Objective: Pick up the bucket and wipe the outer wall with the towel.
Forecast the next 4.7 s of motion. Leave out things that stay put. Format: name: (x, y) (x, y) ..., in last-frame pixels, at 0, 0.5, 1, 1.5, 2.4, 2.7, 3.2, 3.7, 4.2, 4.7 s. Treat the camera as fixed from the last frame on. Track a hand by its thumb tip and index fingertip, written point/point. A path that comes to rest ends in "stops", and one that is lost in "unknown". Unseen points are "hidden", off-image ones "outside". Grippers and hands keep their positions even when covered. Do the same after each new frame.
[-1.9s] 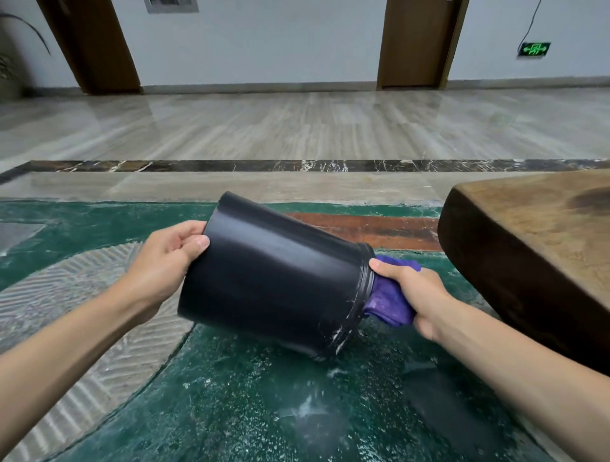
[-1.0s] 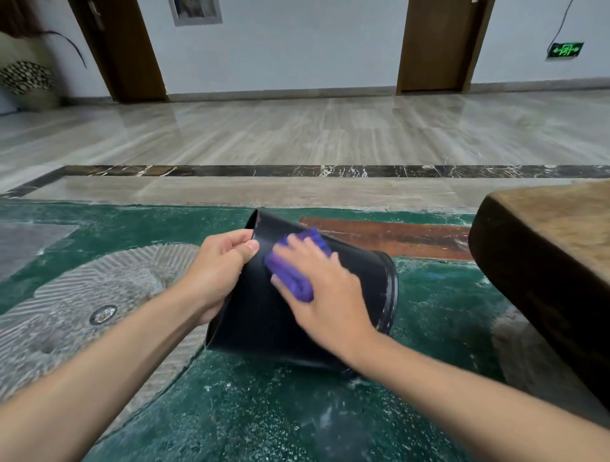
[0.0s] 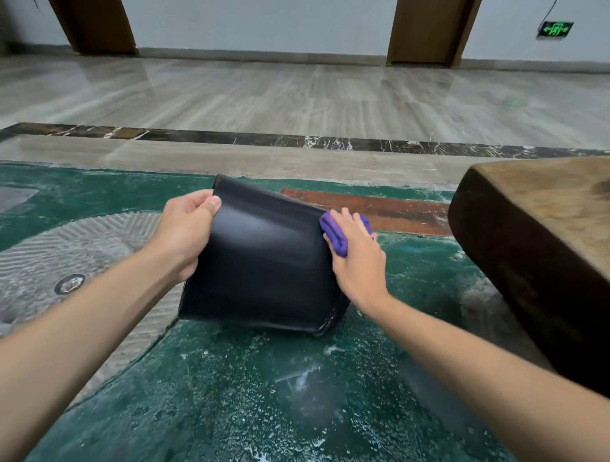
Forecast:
black plastic bucket: (265, 259) (271, 251) (258, 253) (257, 257) (296, 243) (282, 275) (285, 280) (274, 275) (277, 260) (273, 248)
purple towel: (341, 231) (339, 262) (323, 268) (348, 319) (368, 302) (385, 304) (370, 255) (360, 289) (359, 250) (342, 208)
left hand: (217, 199)/(233, 200) (225, 184)/(229, 187) (207, 193)/(199, 188) (197, 197)/(196, 193) (225, 237)/(250, 222) (213, 237)/(234, 228) (220, 240)/(238, 242) (209, 233)/(216, 228) (211, 229)/(225, 236) (217, 248)/(201, 209)
right hand: (332, 243)/(331, 214) (324, 273)/(333, 245) (312, 285)/(318, 254) (342, 307)/(343, 293) (359, 270)/(366, 268) (366, 269)/(372, 271) (356, 252)/(354, 243) (347, 313)/(345, 281) (347, 265)/(350, 231) (338, 217)/(332, 192)

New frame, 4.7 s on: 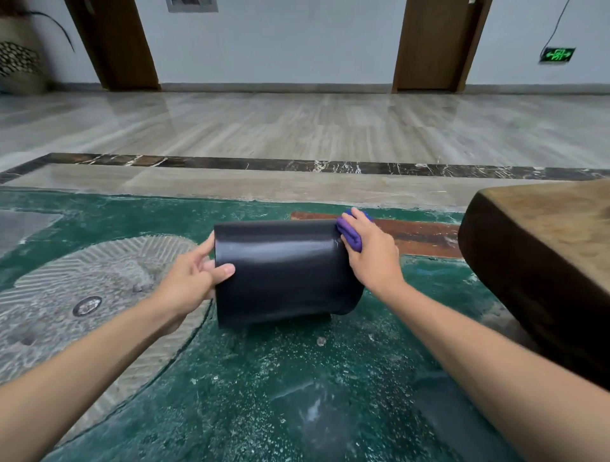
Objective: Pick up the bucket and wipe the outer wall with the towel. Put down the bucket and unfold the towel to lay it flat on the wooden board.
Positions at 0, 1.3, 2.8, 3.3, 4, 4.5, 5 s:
black plastic bucket: (284, 271) (310, 280) (319, 390) (316, 345) hidden hidden hidden
purple towel: (352, 231) (419, 351) (401, 415) (439, 455) hidden hidden hidden
left hand: (231, 271)/(216, 233) (300, 221)/(304, 223) (397, 360)/(391, 365) (419, 407)/(399, 369) unknown
right hand: (348, 240)/(342, 216) (414, 333)/(416, 335) (391, 360)/(399, 369) (435, 420)/(433, 405) unknown

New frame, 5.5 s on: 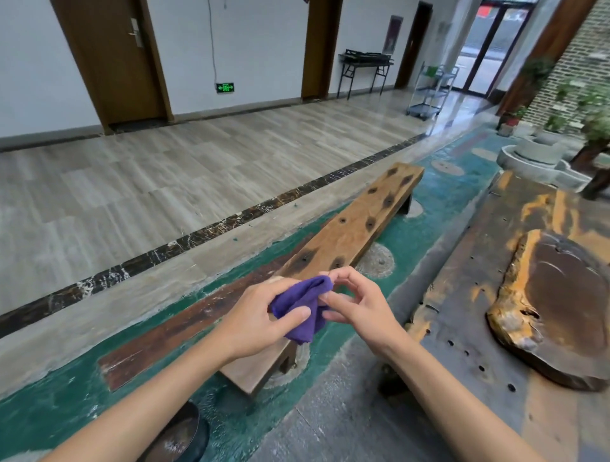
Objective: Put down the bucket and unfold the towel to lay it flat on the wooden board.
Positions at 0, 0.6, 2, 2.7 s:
purple towel: (302, 306) (344, 334) (445, 366) (460, 346)
left hand: (309, 308)/(315, 292) (340, 331)/(348, 333) (421, 336)/(428, 337) (426, 345)/(427, 348)
right hand: (320, 297)/(325, 288) (339, 321)/(340, 307) (490, 381)/(486, 382) (493, 395)/(479, 383)

